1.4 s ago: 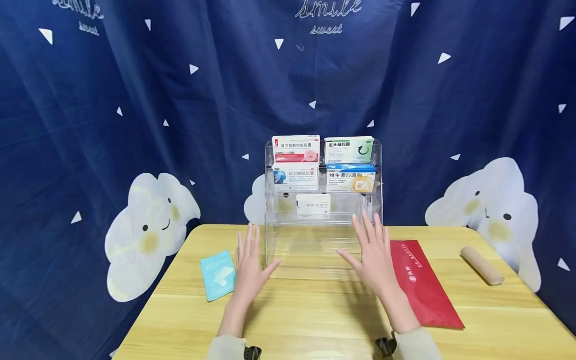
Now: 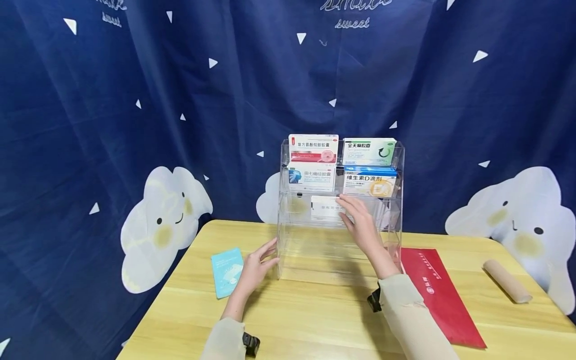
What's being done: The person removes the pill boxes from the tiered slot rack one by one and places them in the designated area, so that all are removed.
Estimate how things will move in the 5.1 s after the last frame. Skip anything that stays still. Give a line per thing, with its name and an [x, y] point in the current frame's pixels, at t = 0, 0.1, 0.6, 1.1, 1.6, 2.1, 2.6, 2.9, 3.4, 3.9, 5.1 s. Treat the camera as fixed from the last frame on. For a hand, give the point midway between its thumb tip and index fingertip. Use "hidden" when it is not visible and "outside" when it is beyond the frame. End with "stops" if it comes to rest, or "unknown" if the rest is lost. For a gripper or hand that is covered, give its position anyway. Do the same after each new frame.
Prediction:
small white pill box: [328, 209] [328, 209] [328, 209] [329, 207] [330, 199] [320, 219] [306, 264] [302, 281] [297, 299] stops
right hand: [337, 207] [337, 207] [337, 207] [337, 206] [341, 199] [335, 224] [318, 266] [310, 280] [305, 295] [304, 296] [305, 289]

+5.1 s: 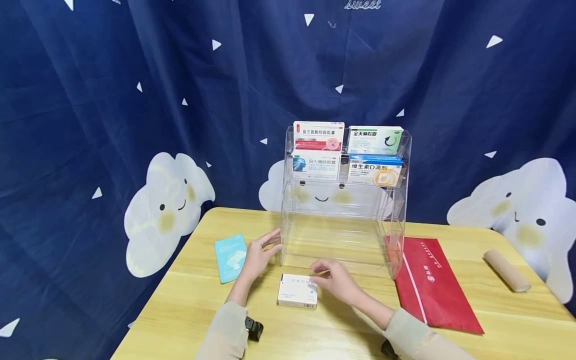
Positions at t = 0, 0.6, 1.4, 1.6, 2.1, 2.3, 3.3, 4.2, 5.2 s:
blue, white and orange vitamin D box: [375, 171] [375, 171] [375, 171] [375, 171] [375, 170] [375, 170] [372, 170] [369, 165] [374, 159]
right hand: [309, 277] [335, 234] [382, 179] [390, 168] [385, 165] [384, 165] [381, 166] [381, 160] [389, 157]

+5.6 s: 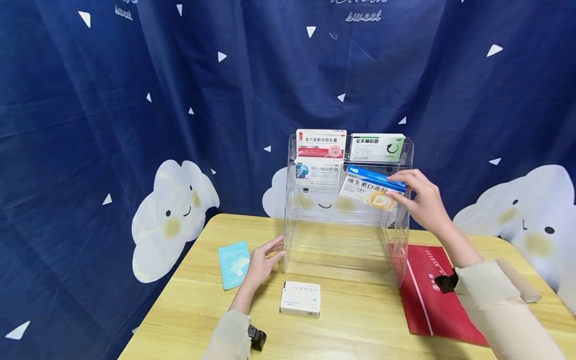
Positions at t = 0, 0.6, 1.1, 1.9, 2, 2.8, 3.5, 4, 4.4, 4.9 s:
blue, white and orange vitamin D box: [373, 189] [365, 238] [366, 273] [366, 303] stops
right hand: [388, 188] [380, 236] [378, 269] [374, 298] [374, 299] [373, 294] [372, 295] [367, 300] [366, 296] [363, 250]

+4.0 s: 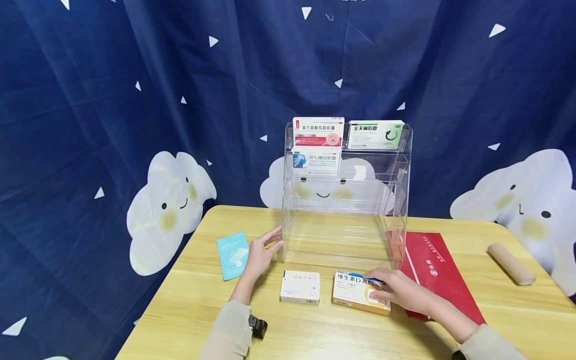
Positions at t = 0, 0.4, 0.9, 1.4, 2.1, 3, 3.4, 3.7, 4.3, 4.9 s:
white pill box with blue head picture: [317, 161] [317, 161] [317, 161] [317, 161] [317, 161] [317, 162] [316, 162] [318, 162] [327, 154] [330, 186]
right hand: [365, 289] [364, 285] [362, 240] [352, 193] [341, 157] [332, 155] [333, 155] [335, 153] [348, 149] [356, 183]

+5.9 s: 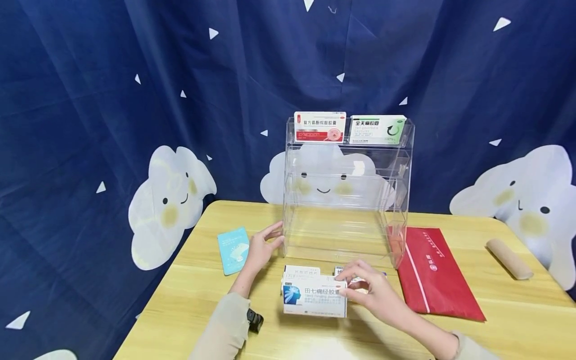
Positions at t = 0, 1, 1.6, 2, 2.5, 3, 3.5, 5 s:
white pill box with blue head picture: [314, 297] [297, 331] stops
right hand: [336, 289] [318, 321] [317, 319] [316, 320] [318, 311] [337, 259] [371, 180] [395, 124]

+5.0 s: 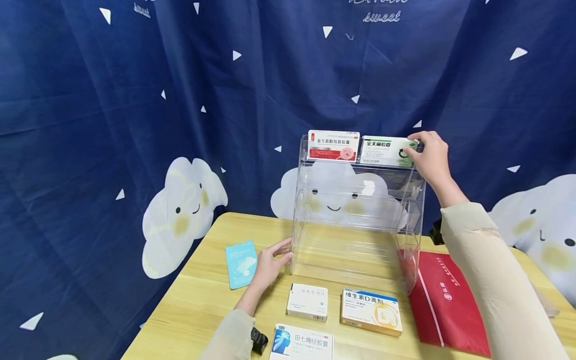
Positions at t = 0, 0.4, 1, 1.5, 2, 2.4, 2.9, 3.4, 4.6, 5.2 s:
green and white pill box: [389, 151] [389, 149] [392, 141] [397, 136] [395, 154] [391, 178] [385, 215] [383, 259] [383, 355] [381, 359]
right hand: [408, 144] [409, 139] [412, 131] [418, 127] [420, 149] [416, 176] [412, 216] [409, 260] [407, 347] [402, 351]

